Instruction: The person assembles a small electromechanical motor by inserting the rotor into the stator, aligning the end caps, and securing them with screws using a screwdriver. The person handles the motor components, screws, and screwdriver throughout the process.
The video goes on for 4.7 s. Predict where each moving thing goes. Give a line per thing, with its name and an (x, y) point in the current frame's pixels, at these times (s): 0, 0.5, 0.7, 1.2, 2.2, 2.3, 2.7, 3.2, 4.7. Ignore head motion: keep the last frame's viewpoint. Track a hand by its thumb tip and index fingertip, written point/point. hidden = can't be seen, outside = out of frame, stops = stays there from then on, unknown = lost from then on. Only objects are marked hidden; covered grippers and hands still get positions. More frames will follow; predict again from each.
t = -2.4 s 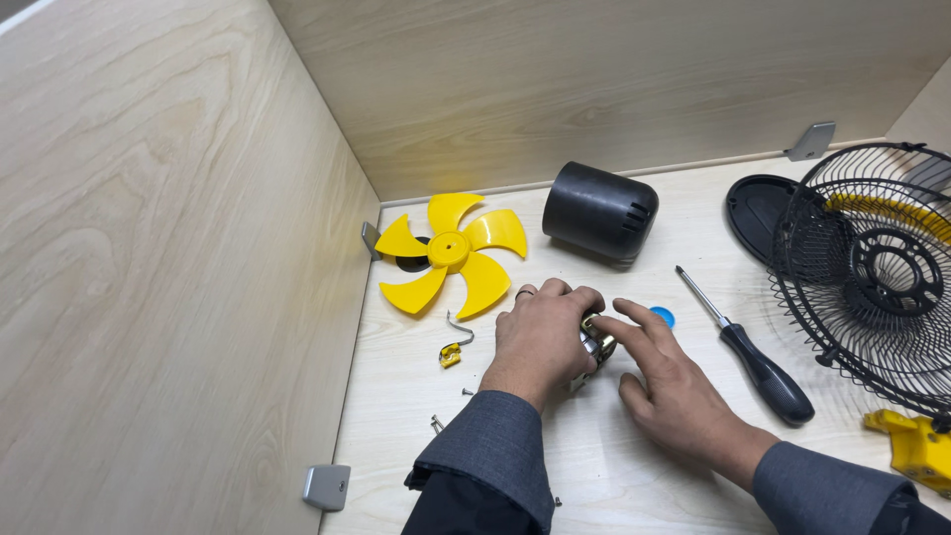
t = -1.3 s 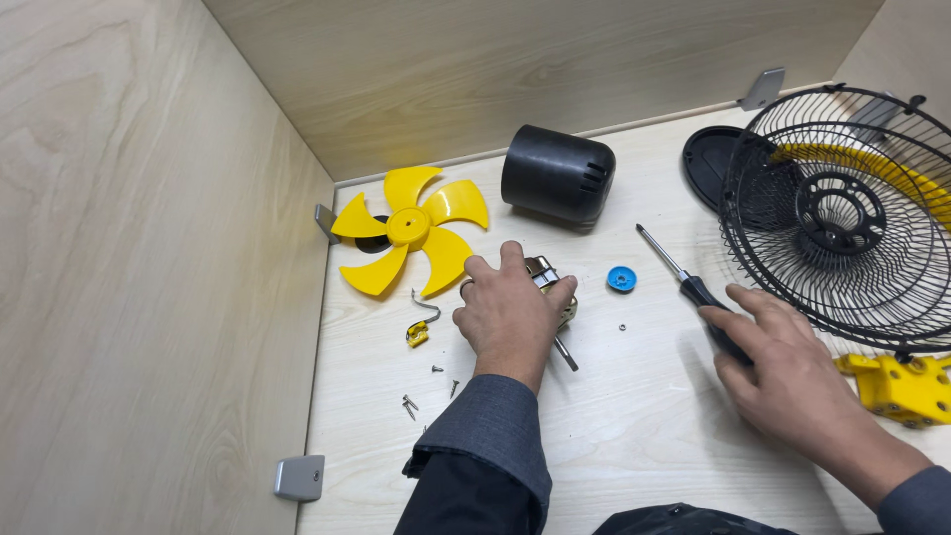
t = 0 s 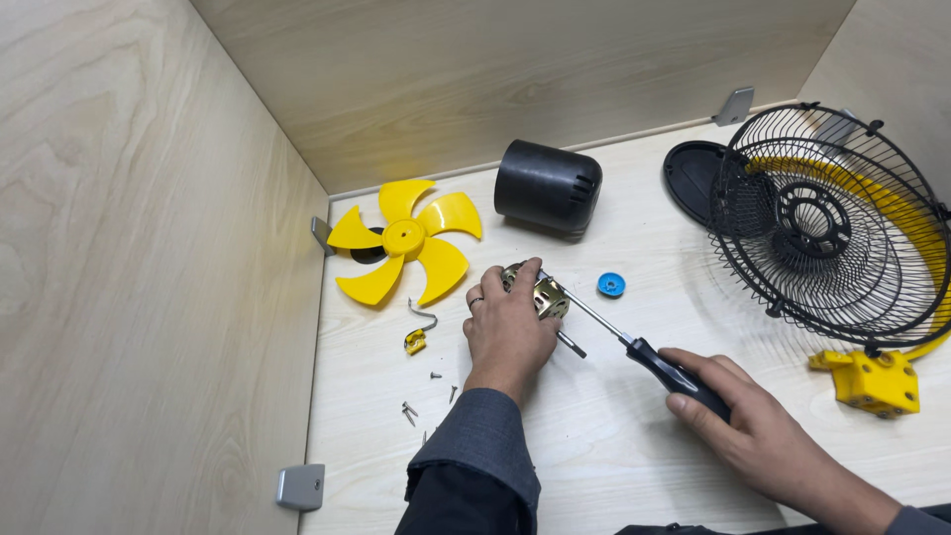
black-handled screwdriver: (642, 354) (635, 354) (631, 354) (629, 352) (641, 340) (639, 339) (641, 335) (635, 333) (644, 331)
right hand: (670, 400)/(661, 357) (653, 396)/(652, 352) (650, 396)/(646, 364) (661, 383)/(661, 377) (700, 378)/(703, 361) (695, 389)/(700, 364) (705, 365)/(700, 354) (689, 383)/(708, 352) (719, 374)/(720, 375)

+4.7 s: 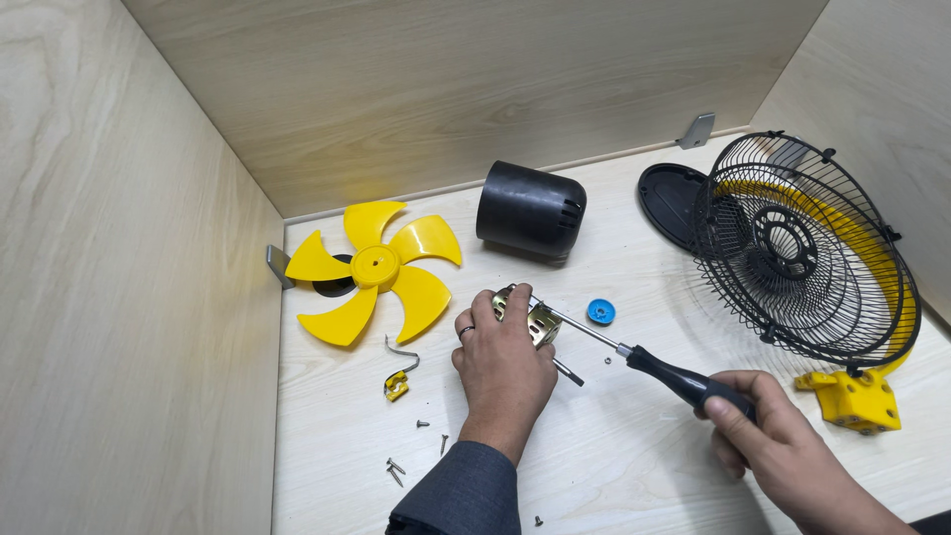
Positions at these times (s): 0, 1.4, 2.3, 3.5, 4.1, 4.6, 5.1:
right hand: (721, 403)/(717, 402) (728, 387)/(711, 398) (713, 402)/(708, 402) (711, 389)/(698, 430) (712, 399)/(701, 416) (709, 392)/(690, 420) (715, 383)/(698, 424)

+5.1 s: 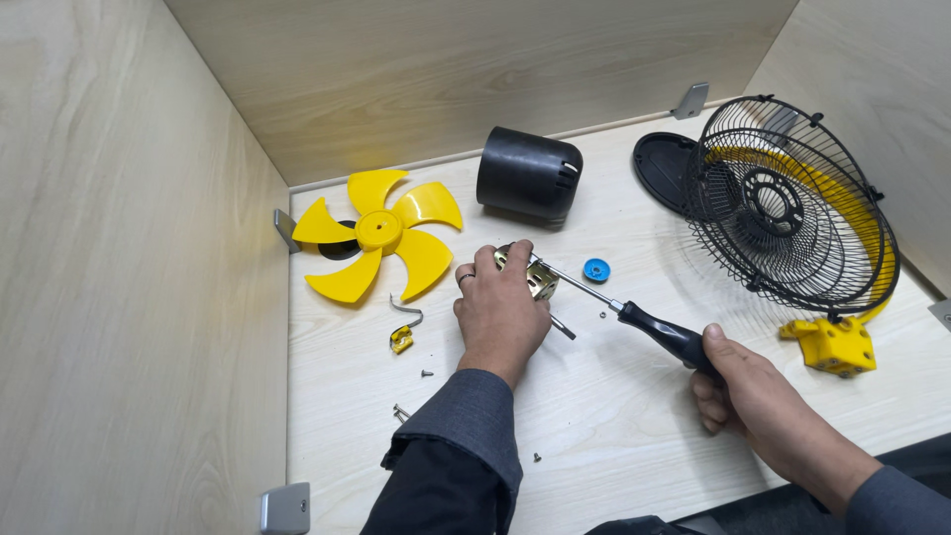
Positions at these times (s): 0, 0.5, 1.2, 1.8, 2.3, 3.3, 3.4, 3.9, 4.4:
black-handled screwdriver: (633, 315) (624, 323) (628, 319) (627, 325) (622, 323) (623, 312) (625, 310) (624, 301) (631, 295)
right hand: (700, 327)/(685, 368) (691, 347)/(685, 371) (675, 360)/(681, 358) (686, 375)/(681, 373) (687, 347)/(666, 370) (666, 354)/(679, 334) (669, 351)/(676, 334) (688, 311)/(674, 328) (673, 327)/(665, 300)

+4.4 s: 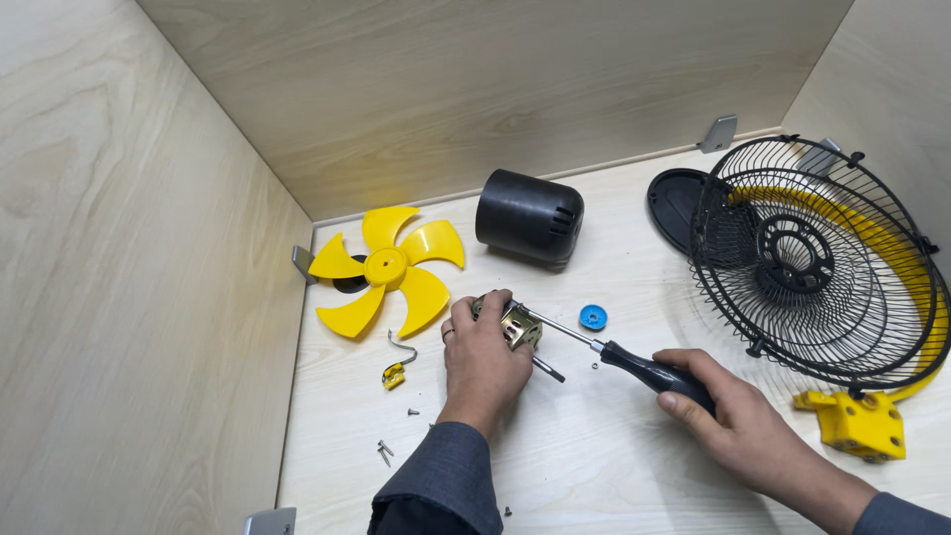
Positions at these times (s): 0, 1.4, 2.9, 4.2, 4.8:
black-handled screwdriver: (615, 354) (614, 347) (605, 356) (665, 339) (621, 363)
right hand: (653, 393)/(653, 361) (647, 385)/(651, 358) (641, 397)/(639, 377) (689, 376)/(703, 357) (664, 401)/(660, 382)

